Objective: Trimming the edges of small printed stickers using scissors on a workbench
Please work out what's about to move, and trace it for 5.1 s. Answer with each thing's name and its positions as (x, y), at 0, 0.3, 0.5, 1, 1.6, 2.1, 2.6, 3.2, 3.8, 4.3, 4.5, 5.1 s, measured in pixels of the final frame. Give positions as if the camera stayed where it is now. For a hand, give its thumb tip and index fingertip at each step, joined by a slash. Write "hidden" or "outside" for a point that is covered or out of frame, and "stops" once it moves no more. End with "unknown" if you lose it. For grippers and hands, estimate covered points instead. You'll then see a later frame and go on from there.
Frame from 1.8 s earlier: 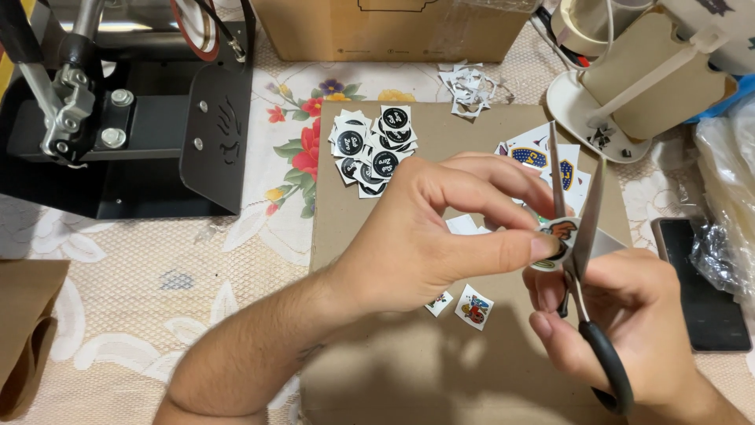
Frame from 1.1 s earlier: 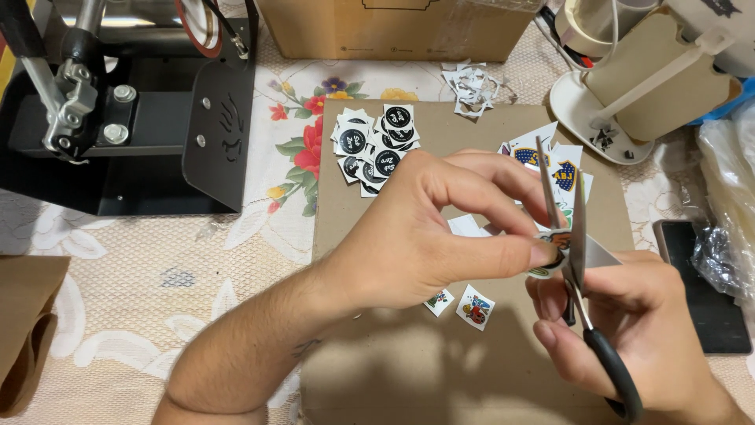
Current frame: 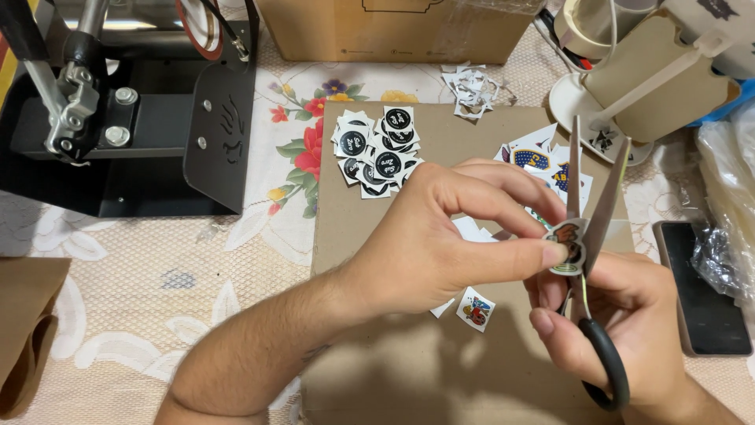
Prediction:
cartoon face sticker with halo: (567, 247) (564, 245) (559, 245) (549, 249) (547, 253) (559, 253) (545, 260) (548, 259) (570, 260) (575, 251) (571, 247) (555, 238)
left hand: (559, 255)/(553, 255) (556, 253)/(549, 250) (552, 254)/(545, 250) (545, 252)/(530, 256) (549, 230)/(548, 229) (554, 233)/(552, 234) (547, 237)/(551, 239) (553, 239)/(545, 240) (556, 243)/(561, 249) (565, 255)/(567, 249) (560, 252)/(557, 244) (553, 231)/(548, 231)

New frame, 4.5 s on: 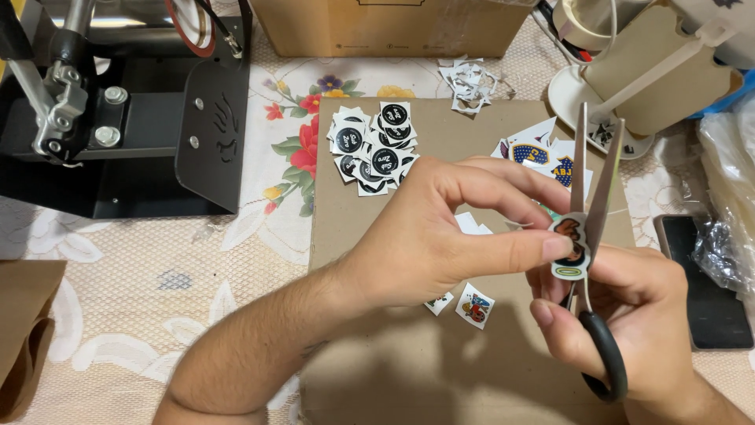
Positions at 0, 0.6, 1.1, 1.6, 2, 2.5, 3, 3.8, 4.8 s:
black-handled scissors: (582, 269) (580, 269) (579, 269) (575, 269) (659, 229) (611, 181) (598, 119) (513, 184) (521, 223)
cartoon face sticker with halo: (570, 246) (553, 237) (545, 232) (535, 222) (533, 217) (533, 213) (394, 260) (351, 304) (356, 302)
white sticker border offcut: hidden hidden hidden hidden hidden (567, 192) (558, 123) (477, 201) (487, 240)
left hand: (558, 252)/(555, 243) (551, 230)/(546, 230) (548, 214)/(542, 222) (544, 206)/(532, 214) (545, 201)/(535, 205) (539, 196)/(530, 205) (411, 249)/(403, 254) (361, 308)/(352, 303) (447, 260)/(445, 234)
right hand: (531, 301)/(552, 308) (534, 303)/(556, 309) (531, 306)/(556, 309) (527, 308)/(553, 312) (561, 264)/(603, 260) (543, 222)/(579, 220) (542, 137)/(573, 145) (472, 224)/(498, 227) (478, 259)/(500, 257)

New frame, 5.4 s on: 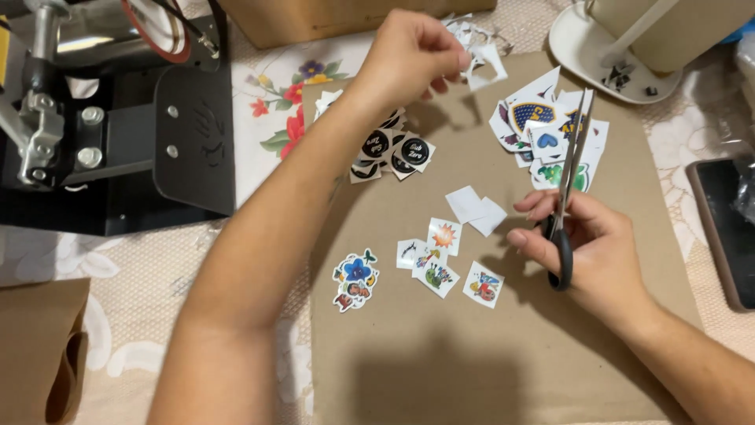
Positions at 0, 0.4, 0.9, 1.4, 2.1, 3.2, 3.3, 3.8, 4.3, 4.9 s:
black-handled scissors: (565, 198) (579, 203) (542, 268) (542, 255) (550, 211) (531, 250) (532, 246) (549, 237) (531, 246) (539, 246)
white sticker border offcut: (485, 66) (470, 40) hidden hidden hidden hidden hidden hidden hidden hidden
square sticker with green cartoon: (436, 276) (436, 276) (436, 276) (436, 276) (441, 274) (464, 273) (467, 272) (478, 280) (468, 264) (475, 268)
left hand: (470, 58)/(461, 65) (462, 35)/(452, 24) (521, 241)/(529, 228) (470, 256)/(471, 240) (440, 276)/(436, 266) (481, 292)/(467, 284) (472, 295)/(468, 276) (476, 295)/(472, 287) (472, 278)/(470, 268) (471, 276)/(474, 265)
right hand: (516, 238)/(535, 225) (529, 249)/(552, 206) (577, 334)/(511, 303) (553, 312)/(518, 258) (521, 268)/(526, 223) (478, 285)/(504, 276) (480, 278)/(507, 271) (490, 266)/(520, 260) (480, 277)/(505, 272) (487, 276)/(512, 271)

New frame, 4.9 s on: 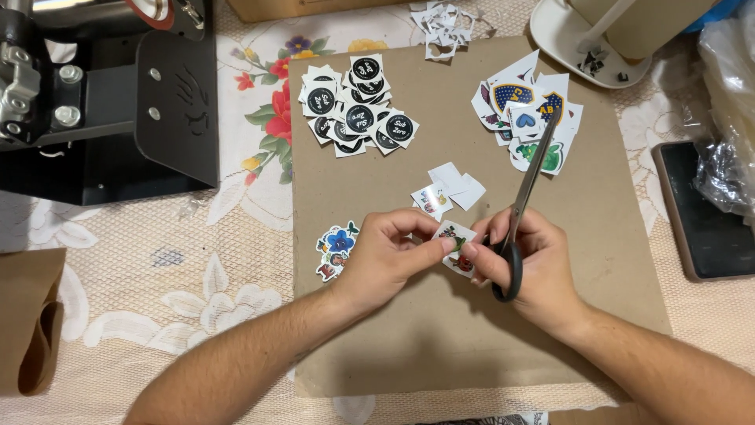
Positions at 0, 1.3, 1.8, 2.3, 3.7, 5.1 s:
black-handled scissors: (516, 217) (496, 267) (495, 267) (492, 268) (499, 264) (486, 274)
square sticker with green cartoon: (455, 240) (477, 230) (473, 228) (471, 228) (476, 226) (467, 217)
left hand: (451, 245)/(454, 236) (482, 238)/(475, 257) (480, 238)/(473, 254) (478, 236)/(461, 252) (478, 234)/(479, 230) (468, 216)/(459, 212)
right hand: (466, 246)/(490, 242) (458, 300)/(481, 290) (458, 289)/(488, 292) (461, 286)/(488, 291) (468, 284)/(496, 290) (461, 298)/(485, 304)

